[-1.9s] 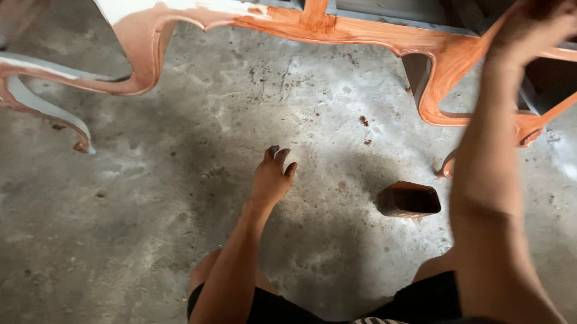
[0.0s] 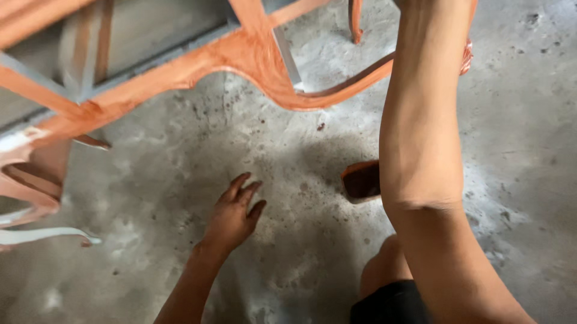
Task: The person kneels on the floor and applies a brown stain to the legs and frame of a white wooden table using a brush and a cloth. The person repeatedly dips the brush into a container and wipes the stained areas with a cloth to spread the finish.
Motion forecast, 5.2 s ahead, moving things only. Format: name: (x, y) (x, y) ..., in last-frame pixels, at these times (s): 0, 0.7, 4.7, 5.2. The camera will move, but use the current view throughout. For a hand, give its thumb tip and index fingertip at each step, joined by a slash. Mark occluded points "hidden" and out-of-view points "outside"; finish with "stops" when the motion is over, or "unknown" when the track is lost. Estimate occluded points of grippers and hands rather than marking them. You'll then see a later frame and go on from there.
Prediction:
left hand: (261, 202)/(257, 183) (218, 218)/(213, 197) (167, 212)/(159, 196) (163, 205)/(160, 194)

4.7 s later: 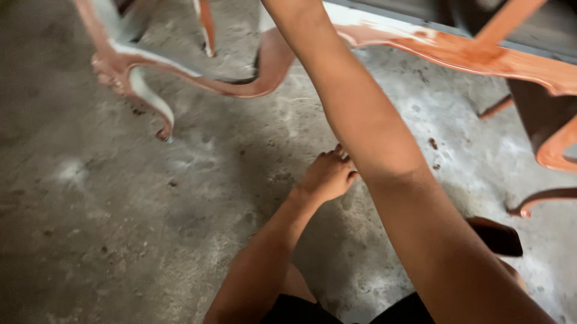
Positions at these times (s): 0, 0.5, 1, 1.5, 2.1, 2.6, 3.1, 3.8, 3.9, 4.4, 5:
brown stain-soaked cloth: hidden hidden hidden (298, 44) (321, 14) (298, 29) (348, 37) (320, 51) (381, 41) (357, 47) (385, 104)
left hand: (354, 175)/(355, 156) (341, 165)/(336, 152) (349, 165)/(344, 153) (345, 166)/(340, 155) (345, 166)/(339, 154) (349, 168)/(344, 157) (338, 170)/(332, 158) (339, 171)/(333, 160) (339, 172)/(333, 160) (339, 172)/(333, 159) (353, 182)/(352, 169)

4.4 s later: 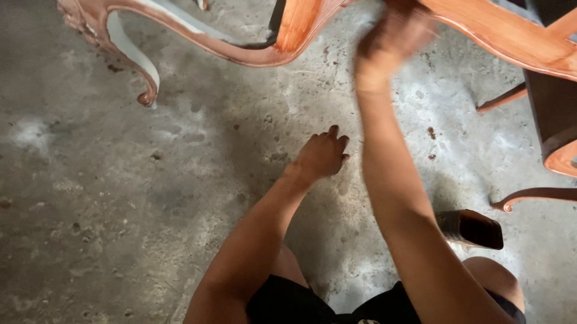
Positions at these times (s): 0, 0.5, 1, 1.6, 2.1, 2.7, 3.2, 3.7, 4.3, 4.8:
brown stain-soaked cloth: (389, 20) (416, 92) outside (526, 91) (391, 9) (248, 37) (399, 30) (418, 36) (542, 120) (507, 111)
left hand: (345, 159)/(340, 145) (357, 170)/(357, 156) (373, 175)/(372, 156) (368, 176)/(368, 158) (341, 174)/(343, 157) (342, 172)/(342, 155) (350, 174)/(346, 160) (346, 171)/(343, 156) (350, 178)/(348, 161) (354, 176)/(352, 158)
right hand: (385, 27)/(401, 8) (414, 101)/(418, 93) outside (536, 90)/(561, 86) (384, 14)/outside (257, 58)/(259, 32) (400, 40)/(390, 16) (411, 35)/(408, 13) (555, 128)/(568, 113) (536, 110)/(531, 114)

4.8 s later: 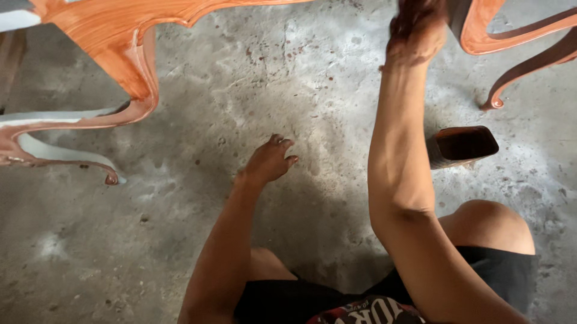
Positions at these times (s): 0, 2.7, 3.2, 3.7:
left hand: (295, 158)/(290, 142) (360, 160)/(354, 147) (345, 153)/(338, 141) (342, 153)/(335, 142)
right hand: (431, 3)/(427, 10) outside unknown

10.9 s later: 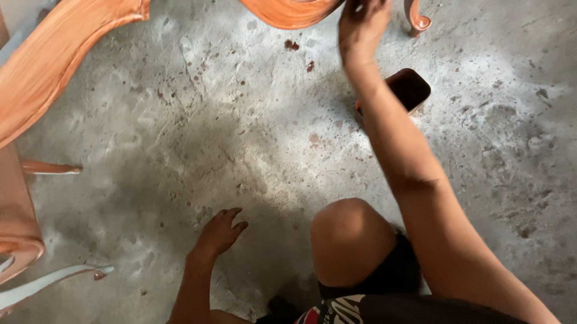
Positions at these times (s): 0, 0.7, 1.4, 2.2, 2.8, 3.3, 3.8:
brown stain-soaked cloth: (355, 7) hidden hidden (17, 226) (82, 242) (34, 149) (50, 191)
left hand: (246, 223)/(239, 209) (242, 231)/(235, 215) (227, 242)/(219, 222) (225, 229)/(224, 220) (226, 228)/(224, 217) (238, 224)/(234, 210) (236, 227)/(234, 216)

